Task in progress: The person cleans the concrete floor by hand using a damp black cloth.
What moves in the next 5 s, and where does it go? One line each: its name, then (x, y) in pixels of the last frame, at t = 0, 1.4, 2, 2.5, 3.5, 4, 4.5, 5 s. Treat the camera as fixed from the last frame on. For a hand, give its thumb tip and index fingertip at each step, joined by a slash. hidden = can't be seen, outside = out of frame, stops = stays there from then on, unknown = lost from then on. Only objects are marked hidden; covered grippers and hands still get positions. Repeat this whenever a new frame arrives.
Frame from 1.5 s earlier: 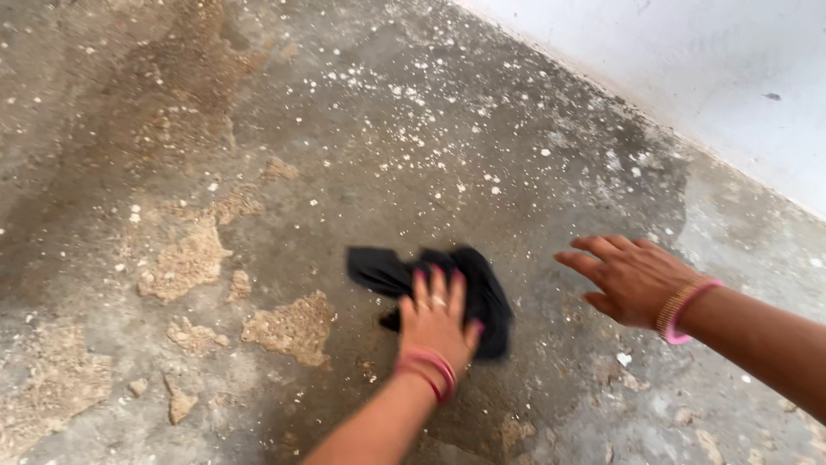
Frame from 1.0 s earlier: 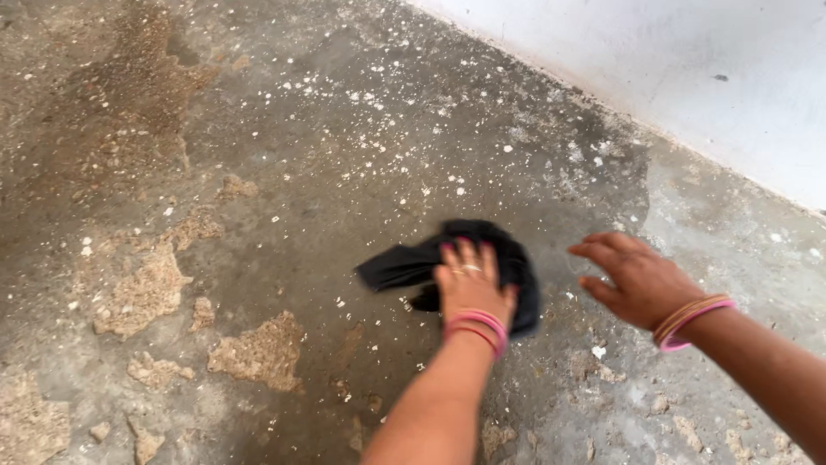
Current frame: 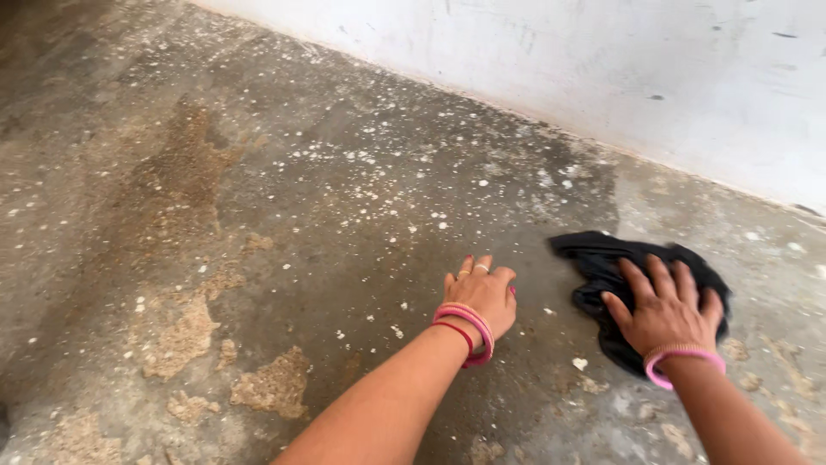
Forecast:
black cloth: (641, 297) (667, 240) (621, 196) (635, 203) (759, 247) outside (738, 321) (673, 343)
left hand: (508, 291)/(508, 276) (547, 299)/(531, 212) (556, 262)/(546, 200) (542, 291)/(537, 196) (651, 265)/(653, 223) (628, 269)/(630, 234) (602, 288)/(599, 260) (576, 307)/(573, 279)
right hand: (607, 295)/(627, 258) (652, 242)/(675, 208) (606, 181)/(635, 150) (625, 203)/(641, 168) (690, 254)/(725, 225) (748, 271)/(801, 242) (710, 363)/(733, 309) (615, 393)/(606, 333)

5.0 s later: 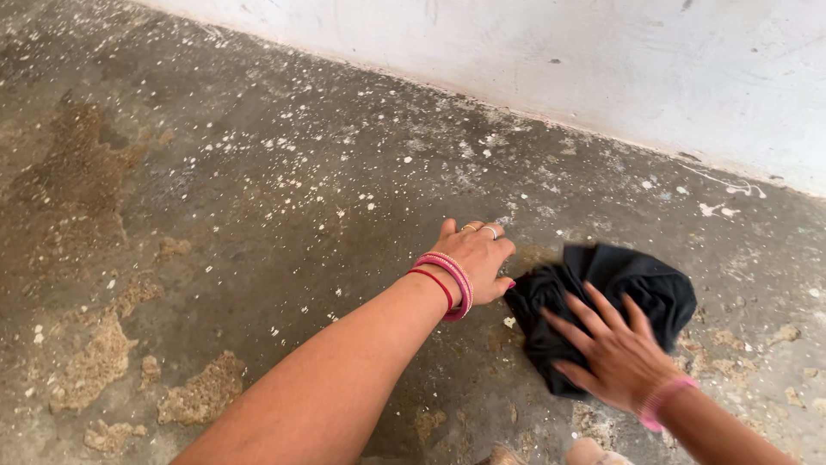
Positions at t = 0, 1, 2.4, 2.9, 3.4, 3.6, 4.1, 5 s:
black cloth: (604, 310) (560, 323) (359, 384) (240, 452) (221, 446) (219, 461) outside (102, 430)
left hand: (508, 285)/(504, 257) (461, 312)/(457, 286) (275, 347)/(272, 325) (215, 377)/(212, 358) (195, 374)/(194, 357) (187, 375)/(186, 356) (179, 373)/(180, 360) (193, 406)/(174, 378)
right hand: (553, 365)/(543, 307) (542, 352)/(533, 280) (380, 430)/(330, 387) outside outside outside outside (298, 344)/(294, 308)

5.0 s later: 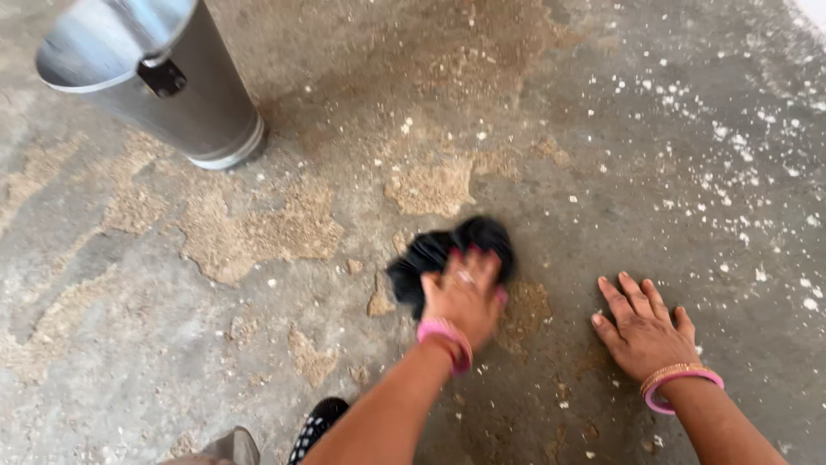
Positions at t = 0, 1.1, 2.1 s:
black cloth: (452, 261) (513, 291) (487, 282)
left hand: (501, 296)/(492, 257) (549, 366)/(564, 332) (499, 233)/(513, 199)
right hand: (597, 318)/(606, 281) (600, 317)/(602, 282) (590, 340)/(595, 298)

